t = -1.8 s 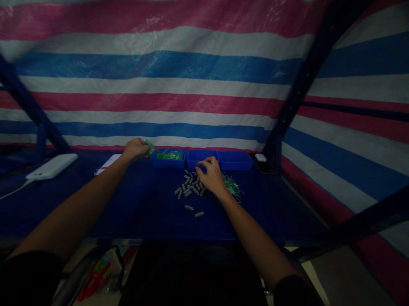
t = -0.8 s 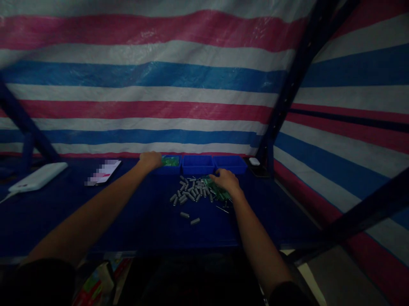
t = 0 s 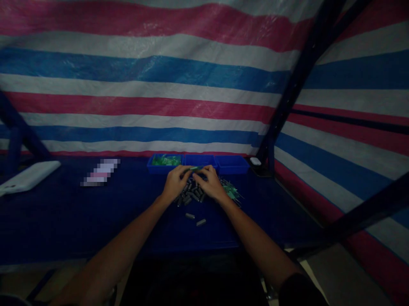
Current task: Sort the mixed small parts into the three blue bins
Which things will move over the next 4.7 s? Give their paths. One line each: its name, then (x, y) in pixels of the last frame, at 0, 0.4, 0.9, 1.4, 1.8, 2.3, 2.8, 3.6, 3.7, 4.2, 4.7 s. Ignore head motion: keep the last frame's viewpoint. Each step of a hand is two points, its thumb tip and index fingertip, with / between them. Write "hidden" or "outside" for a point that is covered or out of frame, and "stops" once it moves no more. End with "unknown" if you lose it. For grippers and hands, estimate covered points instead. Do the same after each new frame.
small green plastic parts: (194, 169) (194, 168) (190, 170) (167, 150) (170, 145) (190, 170) (161, 160) hidden hidden hidden hidden
small green plastic parts: (230, 190) (230, 190) (230, 190) (230, 190) (230, 190) (230, 190) (230, 190) (230, 190) (230, 196) (194, 175) (203, 168)
left hand: (191, 173)/(195, 170) (192, 168)/(196, 172) (191, 172)/(187, 167) (165, 149)/(160, 147) (170, 149)/(169, 147) (192, 173)/(195, 175) (164, 161)/(166, 157) (193, 170)/(185, 155) (201, 175)/(194, 158) (191, 166)/(197, 177) (198, 178)/(203, 173)
right hand: (196, 175)/(194, 173) (200, 172)/(195, 166) (202, 179)/(193, 169) (196, 176)/(196, 172) (199, 169)/(197, 169) (198, 174)/(192, 170) (203, 170)/(202, 163) (225, 181)/(227, 179) (223, 189)/(222, 183) (199, 177)/(196, 178) (205, 169)/(201, 173)

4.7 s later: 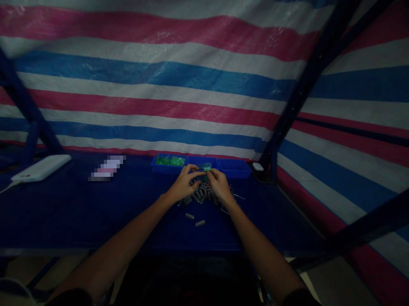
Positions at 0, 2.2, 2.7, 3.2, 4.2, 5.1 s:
left hand: (200, 179)/(205, 174) (156, 157)/(153, 156) (163, 158)/(159, 160) unknown

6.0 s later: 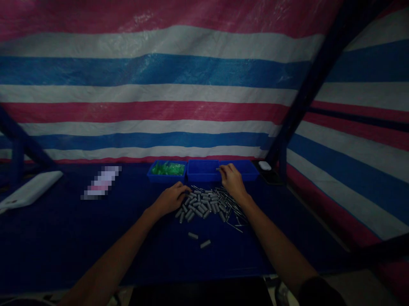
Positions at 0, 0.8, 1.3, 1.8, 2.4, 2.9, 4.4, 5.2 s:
left hand: (185, 194)/(192, 192) (188, 194)/(189, 191) (189, 190)/(190, 191) (189, 187)/(190, 198) (190, 191)/(193, 190) (190, 184)/(191, 184) (186, 193)/(191, 190) (189, 188)/(188, 187)
right hand: (222, 170)/(218, 168) (212, 178)/(211, 174) (199, 193)/(197, 183) (198, 193)/(196, 191) (200, 192)/(199, 187) (197, 193)/(195, 190) (225, 169)/(229, 163) (200, 191)/(198, 185)

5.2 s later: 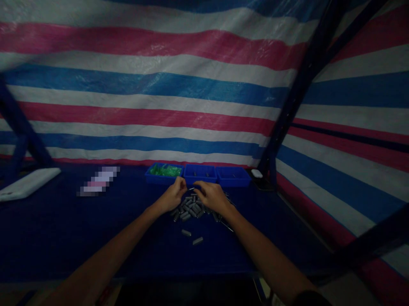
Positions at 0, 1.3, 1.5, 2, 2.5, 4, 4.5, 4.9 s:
left hand: (185, 187)/(184, 187) (188, 182)/(188, 189) (190, 181)/(189, 189) (194, 192)/(192, 191) (191, 188)/(192, 189) (188, 197)/(189, 197) (189, 183)/(190, 193) (192, 183)/(193, 186)
right hand: (196, 190)/(194, 185) (197, 190)/(196, 188) (198, 188)/(197, 188) (231, 169)/(233, 172) (200, 189)/(200, 184) (209, 172)/(212, 165) (191, 194)/(188, 190) (196, 185)/(195, 189)

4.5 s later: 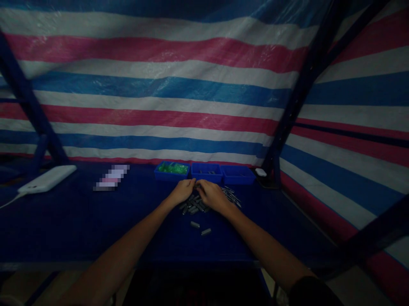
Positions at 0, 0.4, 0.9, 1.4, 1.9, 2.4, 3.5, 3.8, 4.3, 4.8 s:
short grey cylinder: hidden (201, 179) (212, 162) hidden hidden hidden hidden hidden hidden hidden
short grey cylinder: hidden hidden hidden (188, 190) (197, 178) (213, 158) hidden hidden hidden hidden
short grey cylinder: hidden hidden hidden hidden hidden hidden (197, 182) (204, 172) hidden hidden
left hand: (196, 178)/(197, 188) (199, 178)/(200, 182) (197, 191)/(196, 189) (189, 191)/(188, 188) (197, 176)/(197, 173) (198, 194)/(197, 191) (196, 173)/(195, 187) (198, 181)/(199, 187) (195, 196)/(195, 192) (197, 180)/(196, 187)
right hand: (198, 189)/(195, 185) (203, 180)/(202, 184) (210, 168)/(212, 162) (200, 184)/(200, 179) (200, 181)/(198, 177) (215, 161)/(215, 158) (199, 184)/(199, 182) (208, 174)/(207, 174) (210, 173)/(213, 167) (199, 186)/(197, 183)

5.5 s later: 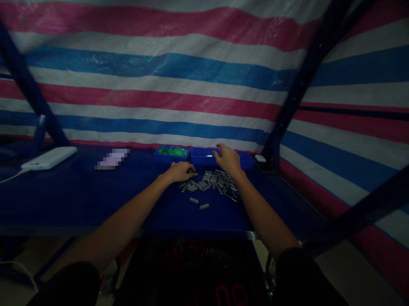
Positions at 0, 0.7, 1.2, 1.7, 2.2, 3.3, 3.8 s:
short grey cylinder: hidden (197, 161) (222, 133) hidden hidden hidden hidden
short grey cylinder: hidden hidden hidden (199, 173) (198, 157) hidden hidden
left hand: (195, 174)/(194, 173) (196, 157)/(198, 167) (197, 189)/(197, 175) (198, 175)/(197, 174) (195, 157)/(194, 168) (194, 152)/(194, 161) (194, 151)/(195, 158)
right hand: (213, 150)/(216, 145) (201, 164)/(199, 160) (223, 140)/(225, 134) (203, 160)/(202, 154) (203, 158)/(202, 158) (198, 164)/(197, 160) (198, 159)/(197, 158)

